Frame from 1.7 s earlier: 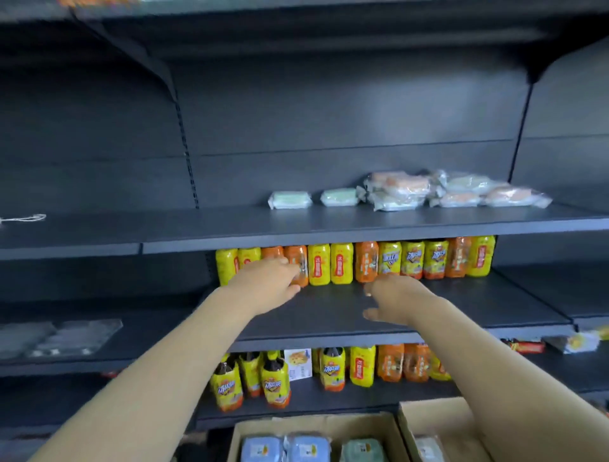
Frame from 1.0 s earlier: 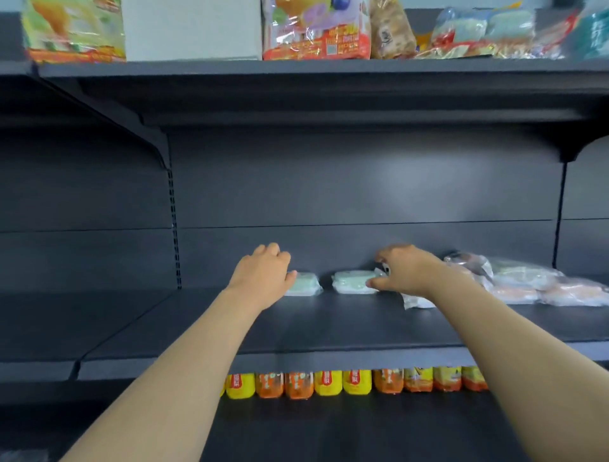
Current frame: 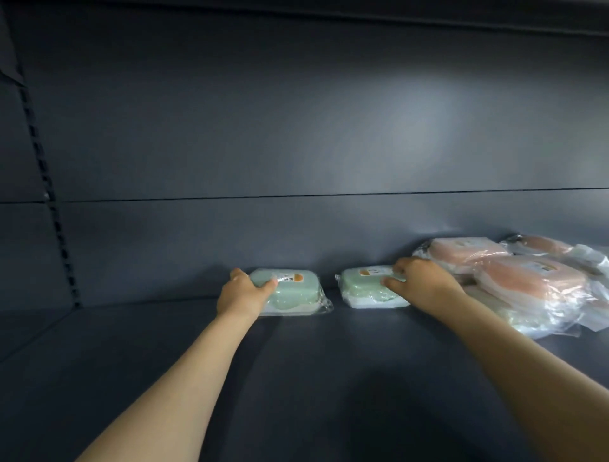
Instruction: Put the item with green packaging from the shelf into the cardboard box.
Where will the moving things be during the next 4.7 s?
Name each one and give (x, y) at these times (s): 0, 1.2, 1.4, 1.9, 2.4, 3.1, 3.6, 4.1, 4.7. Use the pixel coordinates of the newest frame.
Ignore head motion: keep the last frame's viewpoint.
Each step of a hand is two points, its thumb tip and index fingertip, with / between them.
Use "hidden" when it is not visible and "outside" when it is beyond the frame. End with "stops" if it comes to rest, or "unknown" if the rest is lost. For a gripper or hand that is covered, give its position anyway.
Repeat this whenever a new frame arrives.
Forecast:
green soap box in clear wrap: (286, 291) (254, 354) (230, 446) hidden hidden outside outside outside outside
green soap box in clear wrap: (373, 287) (389, 341) (441, 419) hidden hidden outside outside outside outside
left hand: (272, 278)/(245, 283) (246, 353)/(218, 327) (204, 433)/(164, 396) unknown
right hand: (381, 277)/(395, 272) (384, 362)/(424, 324) (463, 438)/(510, 378) unknown

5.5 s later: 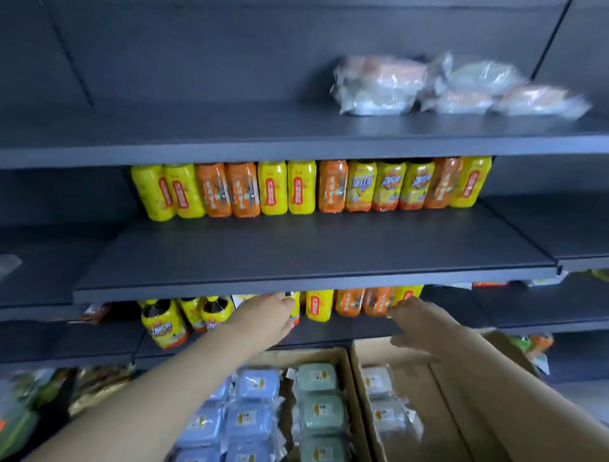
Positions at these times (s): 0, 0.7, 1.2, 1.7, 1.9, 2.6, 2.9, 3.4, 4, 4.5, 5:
pink and white soap box in clear wrap: (388, 73) (388, 73) (388, 73) (388, 73) (388, 73) (397, 70) (412, 74) (405, 73) (383, 117) (367, 299) (334, 388)
gray-green soap box in clear wrap: (483, 76) (483, 76) (483, 76) (483, 76) (483, 76) (482, 64) (473, 68) (477, 67) (486, 108) (462, 284) (426, 388)
left hand: (293, 315)/(287, 305) (510, 132)/(458, 97) outside outside (412, 1)/(388, 9) (408, 67)/(365, 67) (407, 55)/(369, 62) (397, 62)/(368, 70) (360, 110)/(344, 110) (340, 301)/(331, 291) (310, 390)/(294, 386)
right hand: (393, 335)/(390, 317) outside outside outside (528, 34)/(535, 21) (502, 49)/(508, 61) (492, 46)/(502, 68) (479, 57)/(499, 71) (495, 97)/(516, 100) (469, 282)/(487, 269) (428, 385)/(445, 366)

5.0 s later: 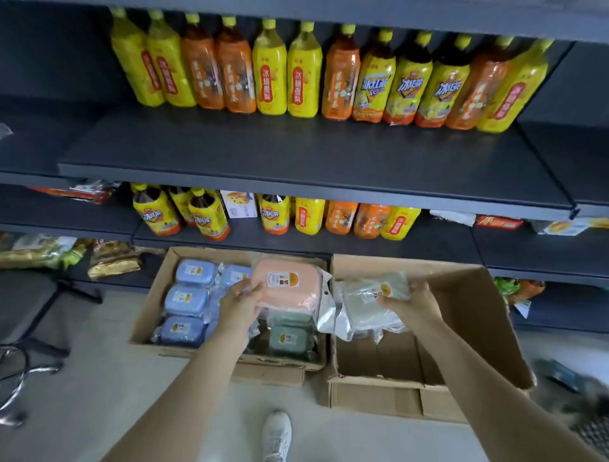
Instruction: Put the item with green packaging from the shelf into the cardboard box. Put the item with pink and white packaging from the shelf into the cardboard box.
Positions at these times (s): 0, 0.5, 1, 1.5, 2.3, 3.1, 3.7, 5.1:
pink and white soap box in clear wrap: (286, 286) (304, 283) (327, 275) (351, 279) (441, 298) (435, 302) (443, 300) (443, 300)
gray-green soap box in clear wrap: (375, 301) (366, 332) (357, 355) stops
left hand: (263, 283)/(253, 279) (288, 281)/(282, 279) (311, 281)/(300, 280) (339, 285)/(326, 278) (430, 304)/(420, 302) (426, 305)/(415, 302) (397, 306)/(393, 306) outside
right hand: (377, 299)/(402, 287) (365, 329)/(387, 331) (358, 355)/(371, 354) (386, 333)/(384, 340) (449, 302)/(455, 307) (444, 310)/(450, 322) (436, 327)/(436, 319) outside

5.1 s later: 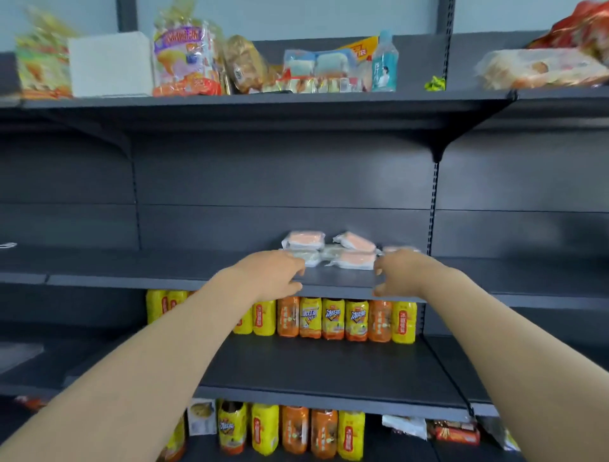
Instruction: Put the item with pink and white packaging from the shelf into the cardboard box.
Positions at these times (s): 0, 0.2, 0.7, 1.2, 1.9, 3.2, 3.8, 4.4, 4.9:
gray-green soap box in clear wrap: (304, 258) (304, 258) (304, 258) (301, 258) (301, 256) (283, 295) outside outside outside
pink and white soap box in clear wrap: (356, 259) (356, 259) (356, 259) (348, 256) (353, 261) (362, 301) outside outside outside
left hand: (302, 282)/(301, 272) (300, 257)/(298, 250) (284, 233)/(280, 231) (298, 244)/(285, 251) (299, 254)/(284, 255) (279, 293)/(267, 289) outside outside outside
right hand: (370, 289)/(376, 273) (358, 271)/(361, 257) (336, 240)/(347, 233) (341, 249)/(351, 244) (357, 249)/(372, 260) (364, 299)/(382, 293) outside outside outside

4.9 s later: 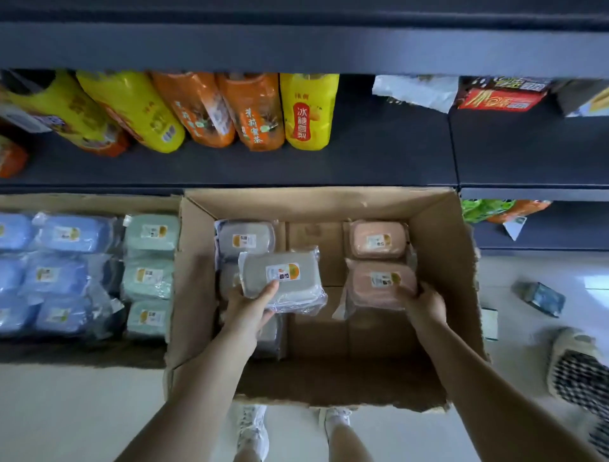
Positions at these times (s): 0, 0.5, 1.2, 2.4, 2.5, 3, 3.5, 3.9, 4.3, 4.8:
gray-green soap box in clear wrap: (281, 279) (284, 270) (257, 244) (242, 239) stops
left hand: (276, 280)/(257, 275) (279, 273)/(266, 265) (254, 252)/(246, 245) (234, 261)/(232, 266) (237, 271)/(235, 281) (132, 292)/(143, 271) unknown
right hand: (393, 284)/(408, 285) (391, 279)/(407, 274) (275, 246)/(281, 252) (262, 252)/(274, 255) (267, 261)/(282, 261) (262, 304)/(295, 274) unknown

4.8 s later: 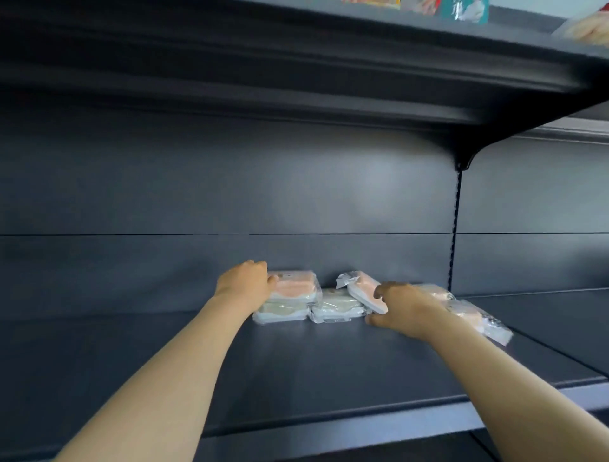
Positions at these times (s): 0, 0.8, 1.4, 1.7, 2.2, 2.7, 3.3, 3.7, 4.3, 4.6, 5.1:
pink and white soap box in clear wrap: (290, 286) (296, 280) (295, 288) (287, 293) (283, 302) (347, 437) outside outside outside outside outside
pink and white soap box in clear wrap: (366, 291) (371, 295) (362, 292) (355, 290) (361, 304) (432, 358) outside outside outside outside outside
left hand: (271, 271)/(258, 276) (286, 275)/(265, 270) (286, 283)/(268, 288) (280, 292)/(267, 295) (276, 303)/(258, 299) (334, 456)/(296, 450) outside outside outside outside outside
right hand: (366, 313)/(375, 295) (384, 298)/(394, 304) (377, 286)/(393, 296) (359, 295)/(381, 303) (371, 305)/(386, 315) (495, 387)/(513, 404) outside outside outside outside outside

